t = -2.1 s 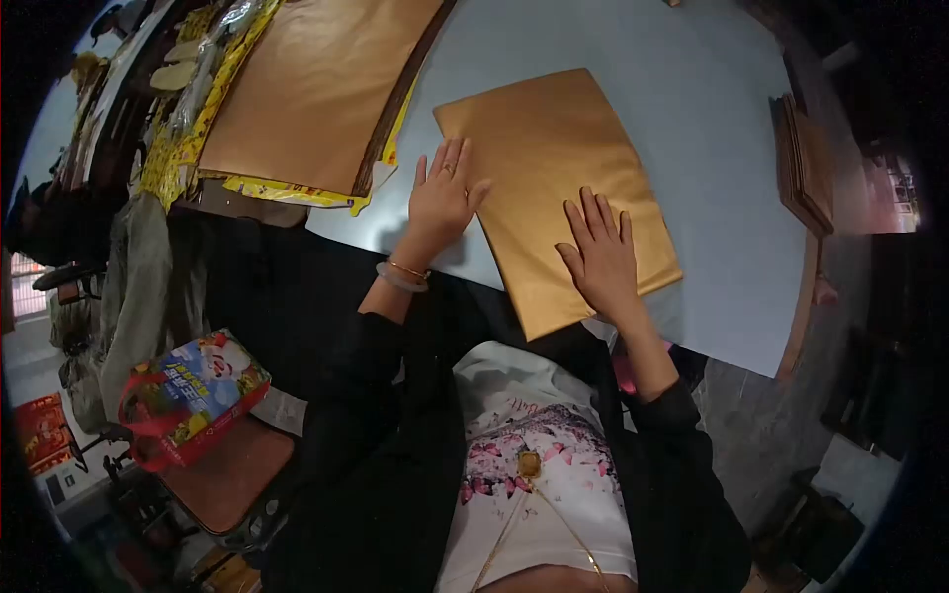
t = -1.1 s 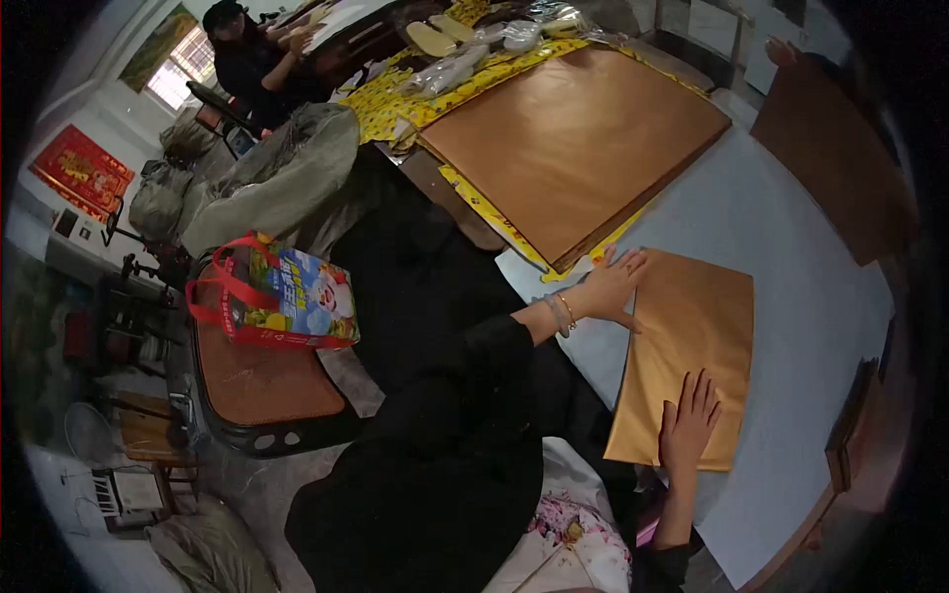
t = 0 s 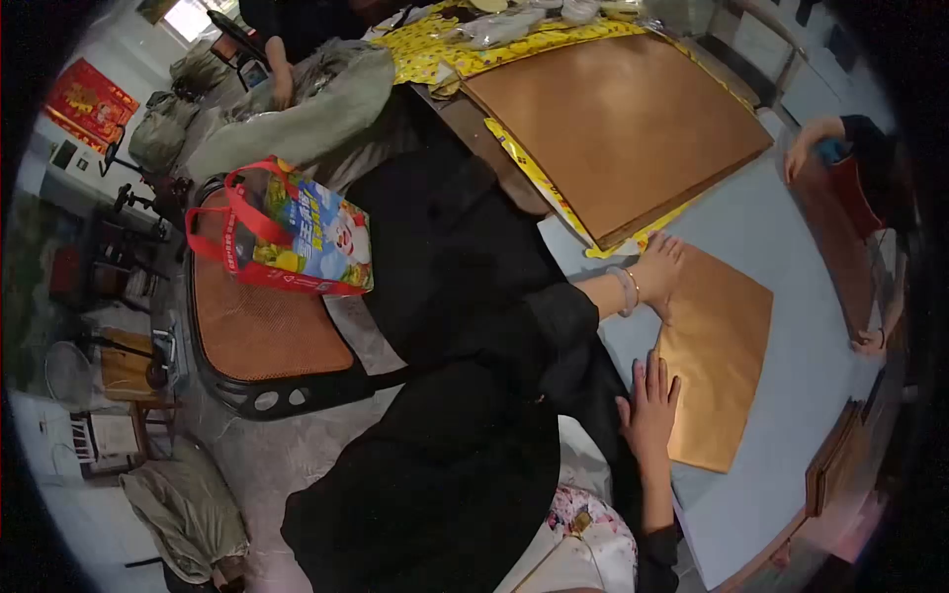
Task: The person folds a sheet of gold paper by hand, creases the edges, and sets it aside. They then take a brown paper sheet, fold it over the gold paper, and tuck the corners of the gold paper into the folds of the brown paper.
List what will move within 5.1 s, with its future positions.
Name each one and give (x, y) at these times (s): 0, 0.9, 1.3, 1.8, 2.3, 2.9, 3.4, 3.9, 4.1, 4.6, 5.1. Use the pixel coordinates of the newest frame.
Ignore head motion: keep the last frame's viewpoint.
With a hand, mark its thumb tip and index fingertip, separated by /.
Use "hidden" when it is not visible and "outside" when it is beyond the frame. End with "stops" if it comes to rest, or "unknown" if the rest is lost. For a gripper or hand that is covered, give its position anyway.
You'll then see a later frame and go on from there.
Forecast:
folded gold paper: (712, 356) (706, 364) (710, 359) (711, 322) (704, 300) (704, 295) (701, 292) (702, 291) (702, 292) (702, 293) (698, 287)
left hand: (662, 328)/(679, 252) (671, 334)/(690, 297) (665, 347)/(680, 306) (655, 330)/(673, 300) (650, 327)/(660, 311) (648, 330)/(657, 315) (648, 326)/(664, 307) stops
right hand: (622, 400)/(639, 363) (649, 449)/(649, 417) (670, 445)/(669, 420) (719, 285)/(721, 282) (707, 270)/(713, 268) (704, 274)/(709, 265) (702, 274)/(703, 259) (702, 272)/(702, 259) (703, 272)/(703, 259) (701, 271)/(702, 257) (688, 258)/(691, 246)

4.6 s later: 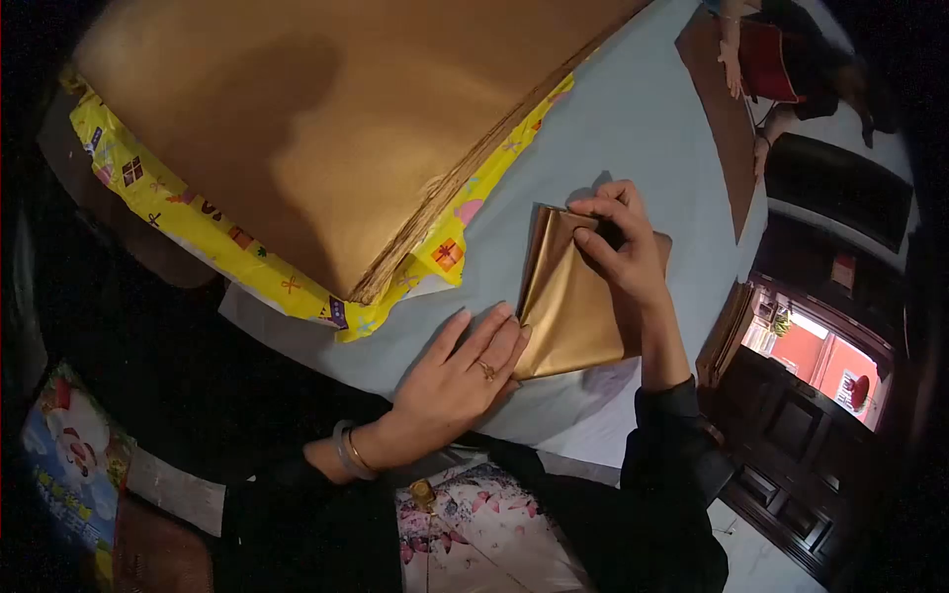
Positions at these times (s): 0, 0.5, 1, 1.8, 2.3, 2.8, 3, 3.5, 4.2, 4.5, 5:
folded gold paper: (584, 299) (578, 298) (578, 297) (589, 317) (617, 311) (613, 325) (599, 357) (598, 361) (585, 354) (589, 349) (615, 388)
left hand: (508, 385)/(523, 334) (509, 382)/(520, 332) (508, 382)/(522, 331) (505, 380)/(530, 324) (510, 378)/(535, 318) (497, 381)/(540, 333) (492, 417)/(539, 377) (486, 411)/(531, 364) (497, 414)/(529, 369) (500, 415)/(529, 359) (491, 406)/(522, 354)
right hand: (576, 238)/(576, 210) (553, 227)/(558, 200) (547, 216)/(552, 206) (552, 217)/(564, 206) (659, 375)/(663, 364) (647, 363)/(632, 359) (627, 390)/(617, 388) (623, 392)/(618, 393) (619, 388)/(618, 387) (624, 383)/(622, 385) (525, 418)/(557, 369)

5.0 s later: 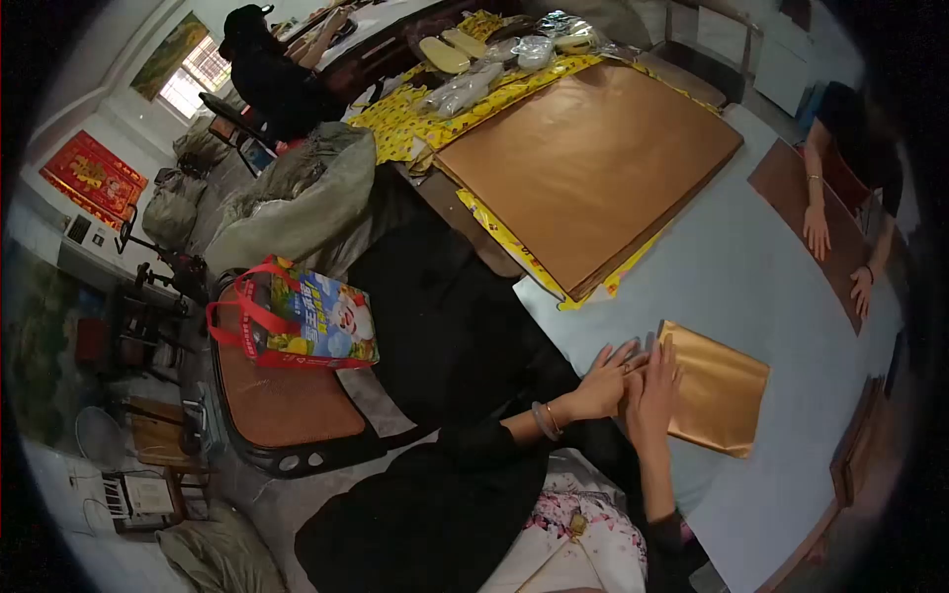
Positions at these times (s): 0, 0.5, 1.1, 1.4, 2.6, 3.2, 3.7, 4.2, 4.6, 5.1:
left hand: (627, 412)/(649, 362) (631, 417)/(652, 361) (658, 385)/(653, 360) (657, 374)/(665, 341) (658, 369)/(663, 333) (669, 364)/(668, 326) stops
right hand: (637, 372)/(657, 341) (694, 397)/(720, 371) (733, 414)/(752, 393) (732, 413)/(752, 393) (729, 366)/(742, 345) (741, 365)/(758, 347) (743, 365)/(764, 352) (706, 364)/(730, 344) (716, 389)/(731, 365) (735, 396)/(754, 375)

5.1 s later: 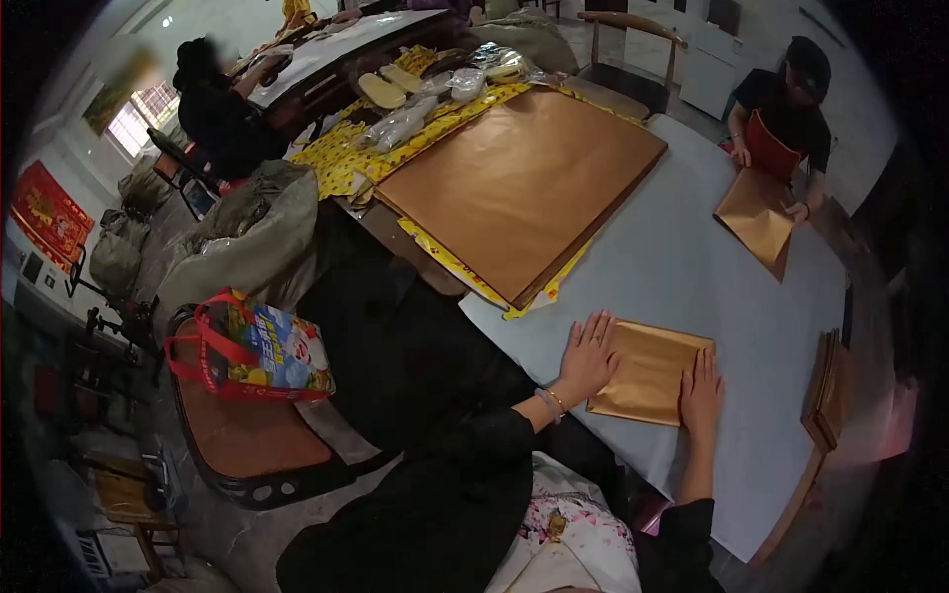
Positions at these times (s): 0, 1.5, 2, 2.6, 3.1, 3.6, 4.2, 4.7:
folded gold paper: (649, 372) (657, 375) (660, 399) (727, 434) (863, 366) (835, 385) stops
left hand: (618, 354)/(609, 317) (614, 346)/(612, 315) (601, 397)/(584, 385) (642, 412)/(651, 395) (637, 416)/(652, 396) (635, 417)/(652, 398) (640, 420)/(653, 399) (532, 319)/(537, 304)
right hand: (688, 372)/(703, 351) (699, 418)/(719, 402) (641, 457)/(629, 451) (738, 465)/(736, 457) (856, 415)/(853, 409) (838, 419)/(833, 422) (793, 425)/(795, 419) (595, 324)/(590, 313)

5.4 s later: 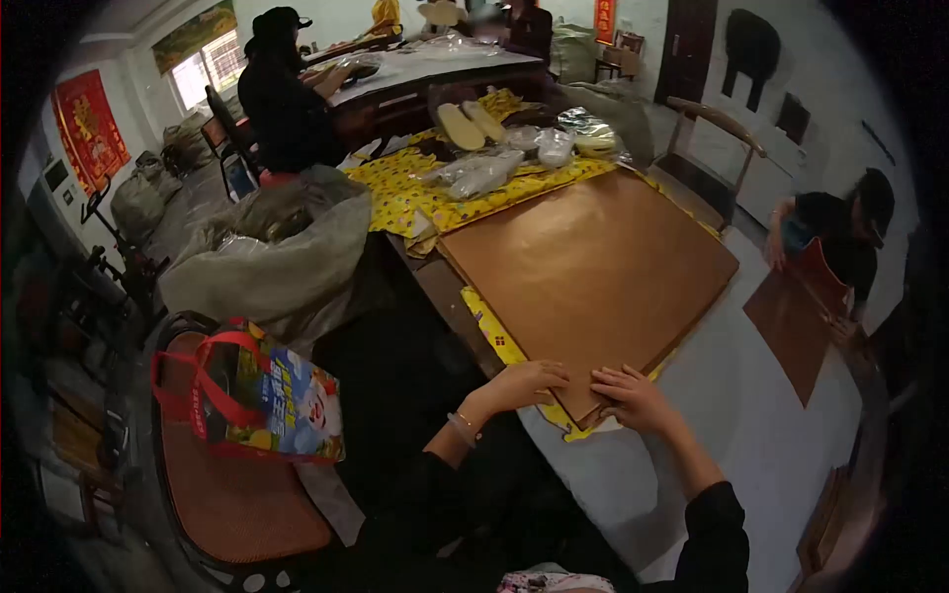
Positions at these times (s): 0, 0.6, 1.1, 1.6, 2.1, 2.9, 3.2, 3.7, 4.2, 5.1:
left hand: (551, 404)/(569, 385) (561, 401)/(569, 384) (564, 383)/(562, 377) (563, 368)/(563, 363) (562, 366)/(565, 357) (558, 369)/(560, 363) stops
right hand: (606, 416)/(593, 385) (603, 404)/(597, 388) (607, 389)/(606, 381) (606, 384)/(610, 361) (603, 388)/(601, 383) (603, 388)/(606, 384) (604, 384)/(608, 383) (599, 392)/(604, 380) (598, 390)/(602, 386) (602, 382)/(603, 382)

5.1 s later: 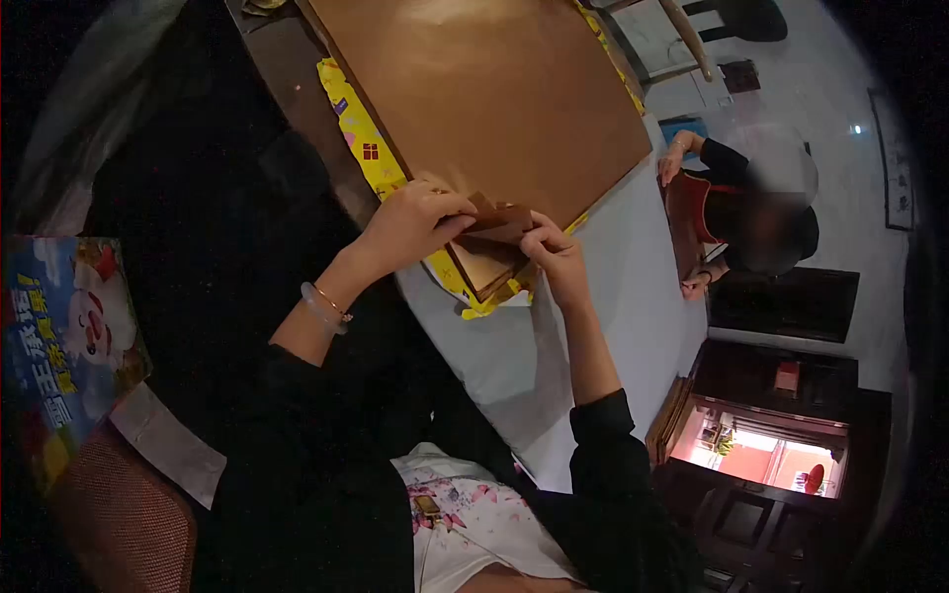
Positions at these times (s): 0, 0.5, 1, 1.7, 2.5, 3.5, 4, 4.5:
large brown paper sheet: (486, 92) (493, 83) (532, 104) (529, 106) (526, 106) (545, 120) (678, 219) (779, 388)
left hand: (464, 223)/(468, 212) (474, 218)/(473, 207) (470, 217)/(469, 204) (479, 223)/(473, 206) (478, 228)/(471, 214) (489, 244)/(490, 217) (595, 254)/(609, 241) unknown
right hand: (519, 244)/(517, 243) (522, 238)/(528, 235) (524, 237)/(535, 231) (522, 232)/(535, 223) (528, 230)/(537, 221) (519, 237)/(520, 227) (630, 304)/(654, 286) (664, 385)/(619, 319)

